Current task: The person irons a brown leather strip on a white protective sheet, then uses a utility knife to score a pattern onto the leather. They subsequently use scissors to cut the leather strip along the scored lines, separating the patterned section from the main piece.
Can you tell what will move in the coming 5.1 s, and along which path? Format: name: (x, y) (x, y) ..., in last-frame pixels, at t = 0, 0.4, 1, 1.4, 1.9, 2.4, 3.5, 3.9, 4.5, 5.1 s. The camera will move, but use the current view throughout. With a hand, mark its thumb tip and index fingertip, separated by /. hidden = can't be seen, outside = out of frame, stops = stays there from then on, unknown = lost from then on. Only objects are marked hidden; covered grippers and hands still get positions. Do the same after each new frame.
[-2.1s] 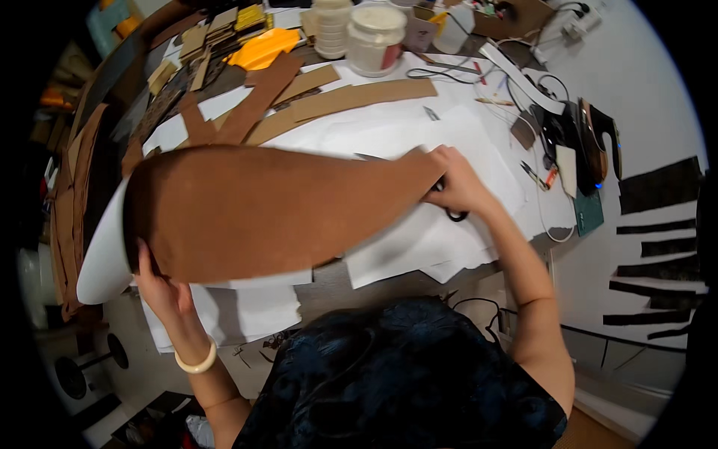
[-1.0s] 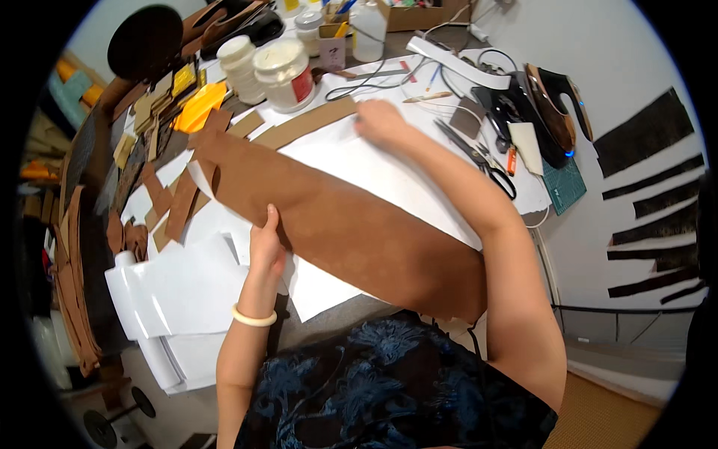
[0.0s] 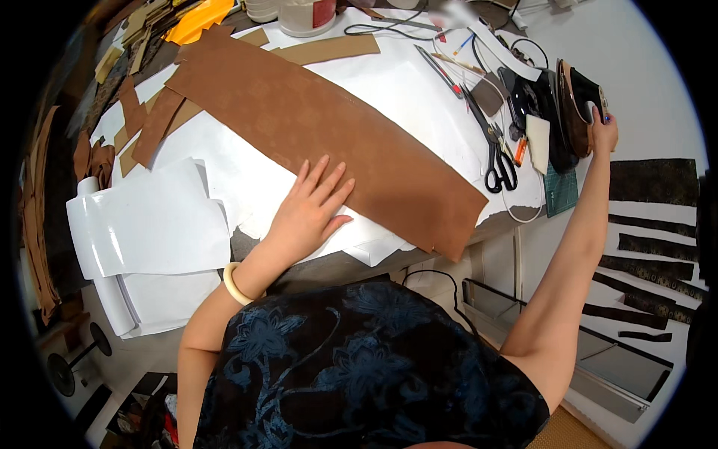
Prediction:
wide brown leather panel with white backing: (331, 137) (338, 162) (286, 152) (286, 152) (286, 152) (286, 152) (320, 147) (336, 186) (361, 148) (369, 165)
black and copper iron: (581, 109) (504, 86) (345, 182) (327, 180) (325, 168) (359, 125) (317, 97) (351, 111) (373, 180) (378, 207)
left hand: (348, 216)/(353, 180) (348, 242)/(387, 232) (249, 181)/(261, 141) (248, 179)/(258, 138) (255, 176)/(256, 137) (268, 173)/(258, 137) (347, 229)/(348, 180) (349, 260)/(386, 237) (387, 276)/(390, 243) (381, 275)/(388, 258)
right hand: (594, 105)/(607, 113) (544, 63)/(548, 65) (364, 179)/(385, 150) (341, 173)/(372, 146) (342, 155)/(373, 135) (375, 98)/(409, 90) (332, 68)/(363, 52) (396, 99)/(420, 66) (406, 187)/(419, 143) (401, 213)/(407, 184)

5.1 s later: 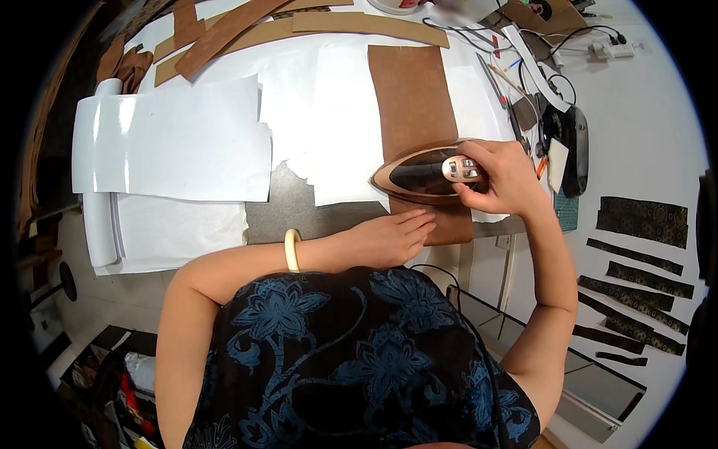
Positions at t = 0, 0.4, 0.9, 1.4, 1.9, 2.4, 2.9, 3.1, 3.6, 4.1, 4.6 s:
black and copper iron: (438, 175) (428, 147) (426, 124) (425, 102) (419, 68) (415, 56) (415, 54) (414, 53) (414, 52) (414, 52) (414, 68)
right hand: (458, 185)/(468, 161) (437, 155)/(466, 133) (436, 127)/(463, 107) (432, 100)/(457, 82) (424, 62)/(440, 45) (417, 44)/(439, 31) (414, 41)/(442, 30) (413, 40)/(443, 31) (412, 39)/(443, 29) (413, 39)/(441, 27) (421, 62)/(441, 46)

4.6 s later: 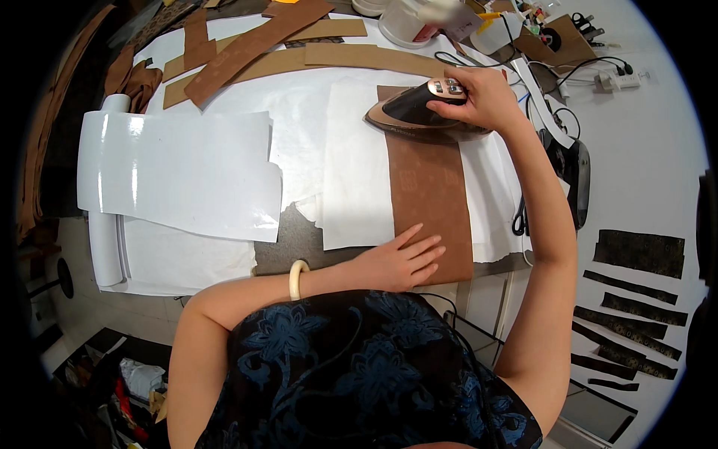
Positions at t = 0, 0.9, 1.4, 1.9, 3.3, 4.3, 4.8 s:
wide brown leather panel with white backing: (427, 183) (418, 158) (418, 130) (403, 155) (395, 173) (394, 184) (388, 156)
black and copper iron: (426, 110) (448, 206) (464, 189) (431, 108) (423, 137) (465, 247) (510, 241)
left hand: (414, 275)/(433, 261) (400, 108)/(377, 88) (417, 56)/(414, 52) (391, 29)/(387, 19) (375, 23)/(371, 22) (368, 104)/(389, 83) (347, 61)/(343, 47)
right hand: (434, 105)/(455, 88) (442, 213)/(471, 190) (453, 186)/(487, 164) (408, 97)/(429, 72) (400, 127)/(428, 105) (455, 268)/(491, 250) (508, 258)/(537, 242)

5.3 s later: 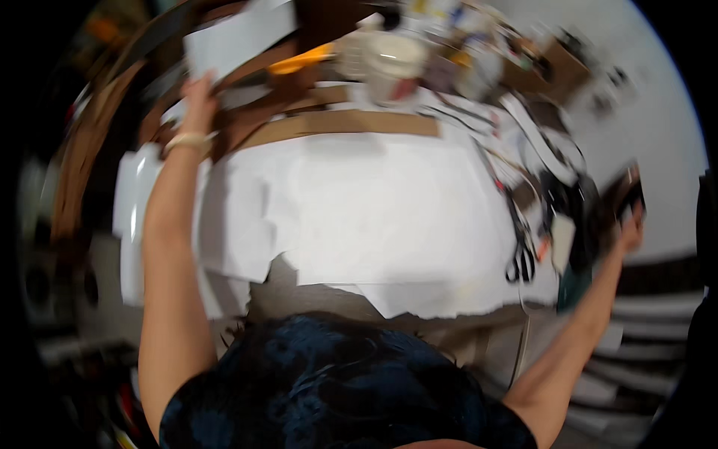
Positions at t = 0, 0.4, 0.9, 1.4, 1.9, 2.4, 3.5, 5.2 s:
wide brown leather panel with white backing: (275, 39) (255, 71) stops
black and copper iron: (615, 208) (608, 220) (588, 227) stops
roll of glossy white film: (135, 213) (135, 213) (135, 213) (190, 188) (200, 207) (262, 183) (217, 208) (234, 232)
long brown leather strip: (159, 135) (159, 135) (159, 135) (159, 135) (159, 135) (159, 135) (159, 135) (137, 85)
left hand: (209, 68)/(204, 72) (199, 80)/(194, 78) (110, 247)/(106, 240) (154, 264)/(132, 253) (147, 261)/(131, 249) (145, 253)/(125, 236) (152, 271)/(133, 252) unknown
right hand: (638, 203)/(632, 207) (628, 210)/(628, 215) (327, 197)/(328, 185) (400, 144)/(398, 135) (485, 164)/(486, 163) (461, 179)/(474, 176) (490, 185)/(503, 176) unknown

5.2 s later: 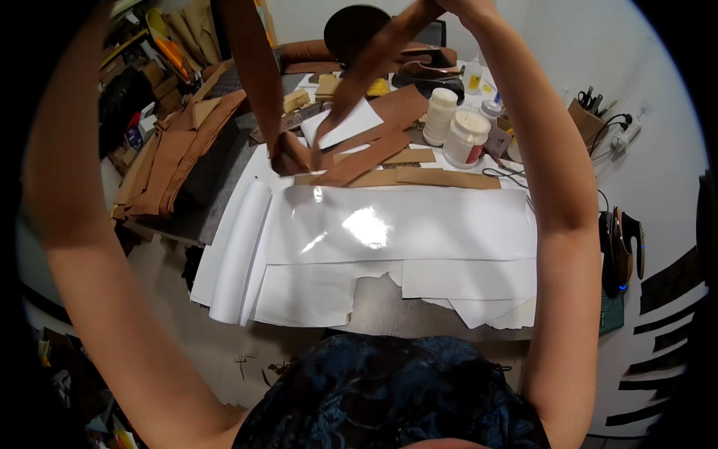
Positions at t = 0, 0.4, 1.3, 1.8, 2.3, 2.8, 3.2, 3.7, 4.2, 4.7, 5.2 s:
long brown leather strip: (269, 107) (298, 21) (359, 94) (325, 168) (362, 171) (403, 230) (453, 233) (425, 262) (444, 215) (446, 202) (437, 200)
right hand: outside (500, 84)/(500, 83) (627, 131)/(624, 130) (626, 142)/(624, 139) (562, 194)/(558, 182) (563, 224)/(552, 228) (586, 192)/(594, 174) (540, 259)/(546, 250) (572, 205)/(570, 194) (587, 195)/(584, 187) (598, 210)/(598, 200)

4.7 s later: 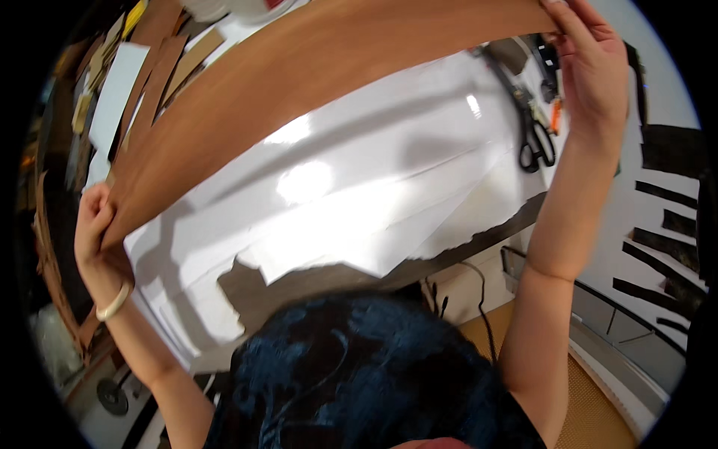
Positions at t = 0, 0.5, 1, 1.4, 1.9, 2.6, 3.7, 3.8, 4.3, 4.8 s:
long brown leather strip: (275, 79) (235, 107) (209, 150) (291, 190) (287, 183) (258, 204) (275, 188) stops
left hand: (109, 202)/(106, 207) (96, 196)/(102, 191) (103, 219)/(105, 221) (173, 233)/(161, 234) (181, 236)/(170, 237) (187, 250)/(173, 239) (387, 180)/(409, 148) (387, 186)/(408, 150) (386, 185)/(412, 154) (389, 192)/(410, 155)
right hand: outside (568, 18)/outside (561, 19)/outside (475, 107)/(478, 85) (474, 110)/(482, 88) (483, 105)/(489, 84) (477, 115)/(484, 90) (483, 112)/(491, 93) (427, 173)/(424, 154) (443, 159)/(443, 143)

